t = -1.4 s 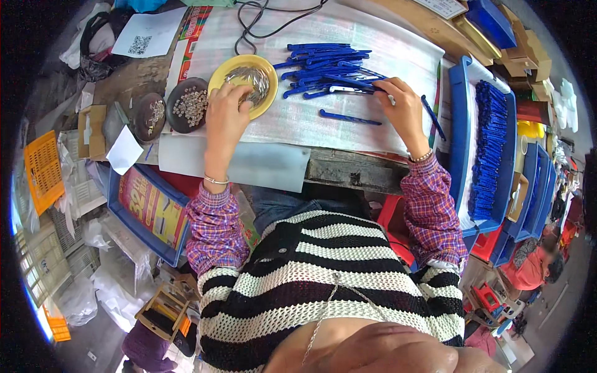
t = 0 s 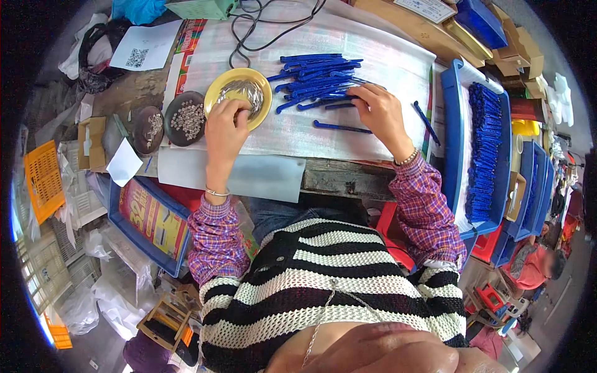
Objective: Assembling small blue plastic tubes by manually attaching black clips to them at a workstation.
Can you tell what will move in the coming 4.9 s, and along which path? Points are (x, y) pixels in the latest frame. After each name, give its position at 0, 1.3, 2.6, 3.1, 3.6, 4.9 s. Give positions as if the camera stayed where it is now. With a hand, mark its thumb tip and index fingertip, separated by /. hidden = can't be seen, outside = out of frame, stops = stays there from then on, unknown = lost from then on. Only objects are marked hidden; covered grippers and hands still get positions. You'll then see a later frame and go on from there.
blue plastic stick: (359, 86) (331, 154) (340, 156) (324, 163) (323, 164) (320, 168)
left hand: (243, 112)/(245, 108) (312, 146)/(312, 140) (287, 142)/(288, 131) (158, 125)/(155, 118) (157, 126)/(153, 123) (150, 128)/(150, 126)
right hand: (357, 100)/(353, 93) (343, 162)/(335, 157) (343, 160)/(333, 160) (329, 171)/(321, 169) (328, 172)/(320, 168) (327, 176)/(325, 168)

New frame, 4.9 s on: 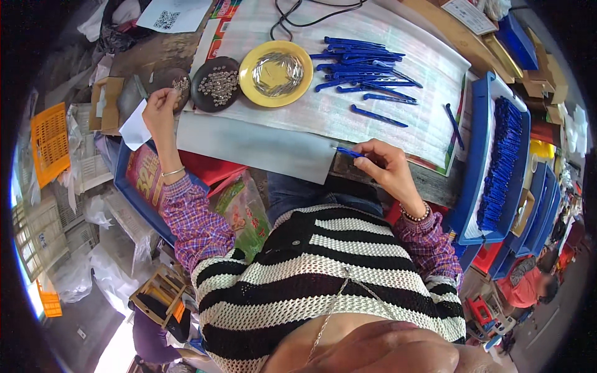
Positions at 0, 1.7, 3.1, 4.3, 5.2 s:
blue plastic stick: (351, 153) (350, 158) (338, 151) (233, 133) (314, 134)
left hand: (172, 92)/(173, 90) (341, 152)/(349, 149) (334, 160)/(336, 148) (232, 140)/(230, 130) (310, 139)/(311, 126)
right hand: (358, 162)/(356, 154) (367, 163)/(365, 153) (346, 158)/(345, 150) (234, 107)/(229, 103) (321, 137)/(323, 128)

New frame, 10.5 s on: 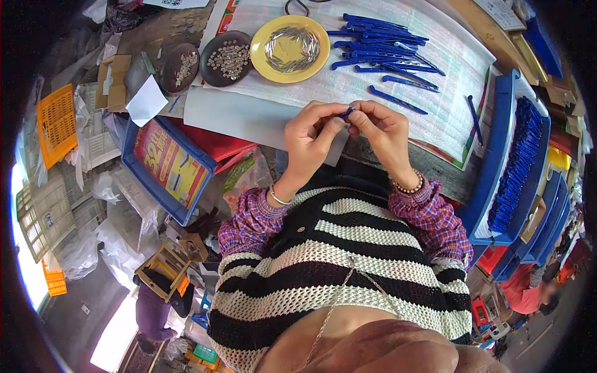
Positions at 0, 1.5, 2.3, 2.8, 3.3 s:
right hand: (352, 113)/(347, 110) (355, 116)/(347, 118) (355, 118)/(352, 113) (363, 111)/(363, 99) (357, 116)/(356, 107)

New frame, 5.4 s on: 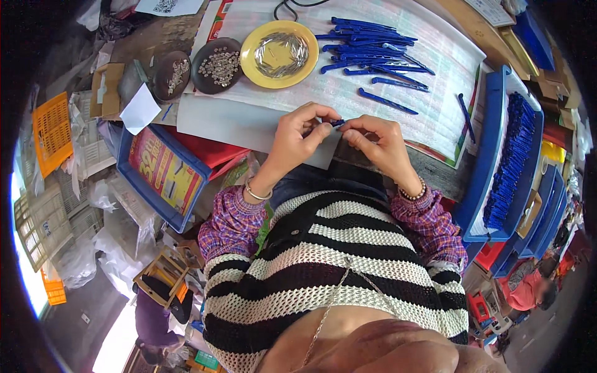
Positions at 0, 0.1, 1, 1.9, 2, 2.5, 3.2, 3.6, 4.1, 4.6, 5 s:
blue plastic stick: (334, 124) (336, 125) (382, 178) (435, 277) (433, 278) (428, 274) hidden hidden hidden hidden hidden
blue plastic stick: hidden hidden hidden hidden hidden hidden hidden (399, 85) (399, 85) (397, 94) (396, 97)
left hand: (330, 127)/(335, 117) (331, 129)/(336, 119) (363, 174)/(374, 161) (371, 180)/(378, 178) (371, 181)/(377, 178) unknown
right hand: (348, 134)/(345, 129) (349, 135)/(348, 129) (406, 191)/(403, 177) (440, 275)/(442, 277) (441, 277)/(441, 280) (433, 278)/(438, 280) (486, 271)/(491, 267) (470, 199)/(481, 182) (406, 86)/(415, 60) (407, 103)/(412, 89) (407, 107)/(414, 97)

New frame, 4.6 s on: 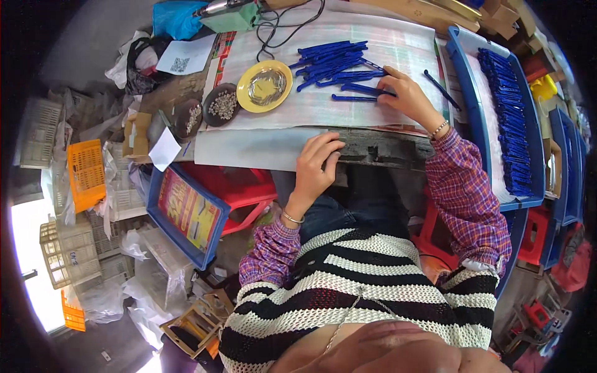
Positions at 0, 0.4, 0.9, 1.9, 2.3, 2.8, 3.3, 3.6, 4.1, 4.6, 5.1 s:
blue plastic stick: (368, 90) (367, 93) (365, 94) (371, 91) (379, 89) (368, 147) (368, 147) (370, 144) (368, 144) (353, 144) (356, 145)
left hand: (335, 152)/(339, 145) (340, 150)/(344, 141) (342, 149)/(345, 141) (278, 86)/(278, 82) (271, 86)/(270, 79) (275, 82)/(272, 78) (270, 77)/(270, 75) (265, 75)/(266, 71) (272, 85)/(277, 76) (337, 139)/(338, 135) (342, 142)/(343, 138)
right hand: (383, 98)/(382, 84) (385, 102)/(386, 90) (383, 103)/(381, 91) (378, 100)/(377, 89) (380, 100)/(378, 88) (377, 160)/(373, 150) (372, 156)/(364, 159) (374, 152)/(365, 155) (374, 152)/(365, 156) (363, 159)/(359, 156) (364, 159)/(360, 158)

